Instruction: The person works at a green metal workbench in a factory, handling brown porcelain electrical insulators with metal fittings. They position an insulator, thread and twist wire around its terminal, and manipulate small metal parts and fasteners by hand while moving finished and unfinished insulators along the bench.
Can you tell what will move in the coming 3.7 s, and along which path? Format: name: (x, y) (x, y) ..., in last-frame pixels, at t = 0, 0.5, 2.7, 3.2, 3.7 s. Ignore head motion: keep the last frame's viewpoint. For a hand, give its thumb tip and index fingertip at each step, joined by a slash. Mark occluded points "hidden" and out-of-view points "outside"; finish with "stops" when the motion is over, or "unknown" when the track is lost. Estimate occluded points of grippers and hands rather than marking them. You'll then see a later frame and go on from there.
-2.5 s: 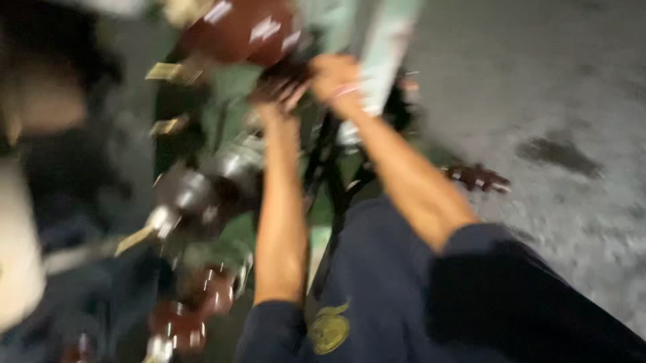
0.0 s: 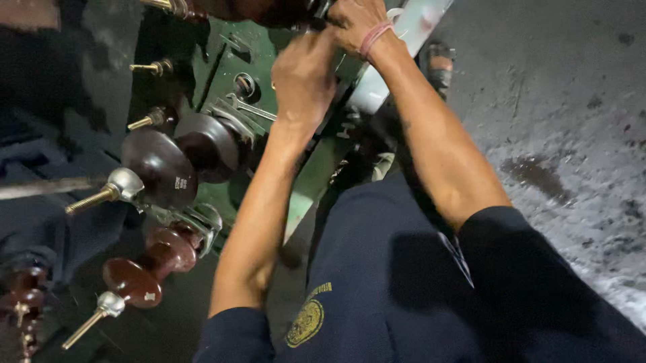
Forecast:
silver open-ended wrench: (363, 12) (456, 47) outside outside outside
left hand: (325, 51)/(329, 28) (334, 1)/outside (317, 21)/(322, 17) (319, 15)/(325, 10) (309, 9)/(313, 5)
right hand: (322, 23)/(331, 18) (414, 38)/(440, 54) outside unknown

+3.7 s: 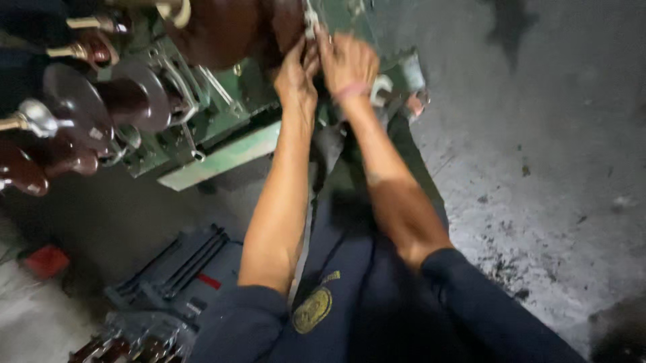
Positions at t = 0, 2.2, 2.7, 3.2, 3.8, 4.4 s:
silver open-ended wrench: (346, 56) hidden hidden hidden (435, 38) outside
left hand: (300, 24)/(308, 19) (313, 35)/(319, 27) (309, 26)/(314, 16) (207, 1)/outside (252, 31)/(258, 29) (252, 106)/(256, 101)

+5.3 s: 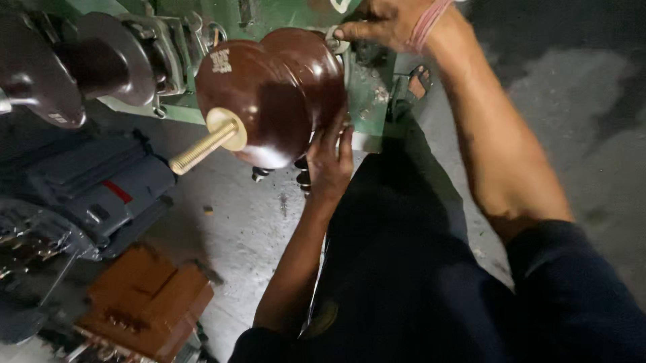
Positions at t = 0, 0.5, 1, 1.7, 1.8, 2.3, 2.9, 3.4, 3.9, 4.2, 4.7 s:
silver open-ended wrench: (378, 22) (383, 59) (407, 8) (393, 1) (394, 10) outside outside (398, 24) outside (398, 8) outside
left hand: (349, 127)/(345, 108) (359, 117)/(346, 96) (366, 61)/(360, 58) (336, 40)/(337, 39) (336, 34)/(337, 39) (347, 36)/(338, 39) (348, 40)/(341, 39) (347, 34)/(339, 39) (351, 36)/(344, 37) (342, 26)/(332, 32) (352, 36)/(345, 36)
right hand: (349, 34)/(377, 31) (351, 29)/(368, 42) (362, 23)/(381, 20) (348, 22)/(369, 23) (347, 22)/(370, 26) (352, 6)/outside (363, 7)/outside (352, 13)/(377, 13) (344, 9)/outside (349, 1)/(381, 2) (349, 7)/outside

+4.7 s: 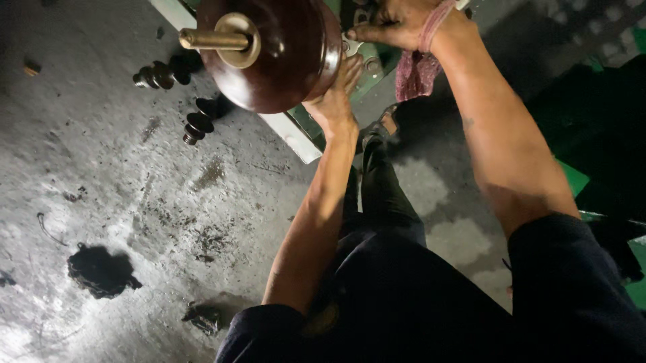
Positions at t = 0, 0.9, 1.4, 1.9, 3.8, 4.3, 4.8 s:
silver open-ended wrench: (404, 22) (406, 34) (364, 29) (397, 62) (462, 88) (450, 60) (434, 23)
left hand: (345, 61)/(339, 55) (344, 60)/(337, 55) (326, 52)/(335, 41) (344, 30)/(324, 24) (265, 51)/(268, 29) (313, 10)/outside (325, 43)/(333, 15)
right hand: (357, 39)/(381, 29) (366, 44)/(392, 42) (356, 35)/(356, 32) (360, 35)/(379, 49) (457, 73)/(451, 84) (480, 159)/(471, 173) (409, 29)/(423, 34)

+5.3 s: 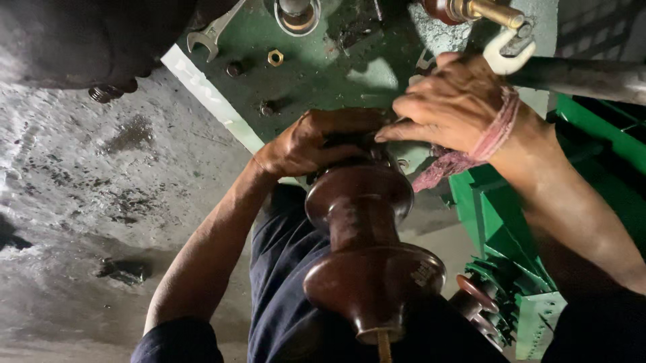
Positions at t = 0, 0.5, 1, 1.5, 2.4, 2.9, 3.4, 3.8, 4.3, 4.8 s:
silver open-ended wrench: (449, 96) (470, 144) (487, 200) (338, 234) (352, 97) hidden hidden hidden hidden hidden
left hand: (358, 156)/(381, 125) (363, 153)/(386, 122) (373, 139)/(395, 118) (397, 120)/(408, 107) outside unknown
right hand: (405, 135)/(433, 117) (433, 144)/(445, 141) (484, 185)/(469, 201) (333, 234)/(330, 237) (328, 83)/(348, 79) (136, 58)/(153, 63) unknown

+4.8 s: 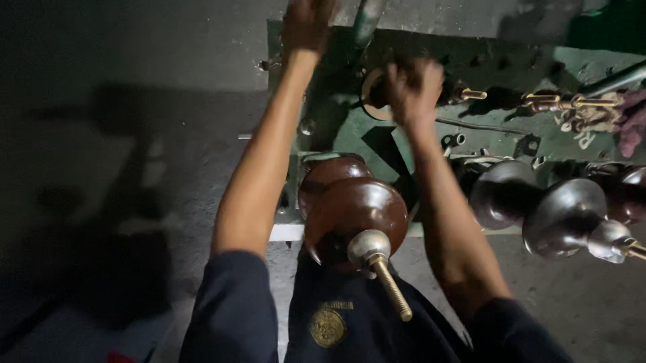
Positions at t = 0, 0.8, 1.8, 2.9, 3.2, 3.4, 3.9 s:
thin metal wire: hidden hidden (352, 130) (376, 106) (354, 102) stops
left hand: (345, 4)/(341, 9) (357, 55)/(349, 30) (326, 45)/(337, 29) (372, 87)/(373, 79) (327, 35)/(328, 24) (351, 23)/(363, 3) (352, 34)/(354, 27)
right hand: (378, 70)/(383, 54) (366, 147)/(368, 150) (384, 138)/(377, 144) (386, 105)/(374, 115) (397, 112)/(379, 123) (401, 101)/(381, 112) (411, 104)/(390, 112)

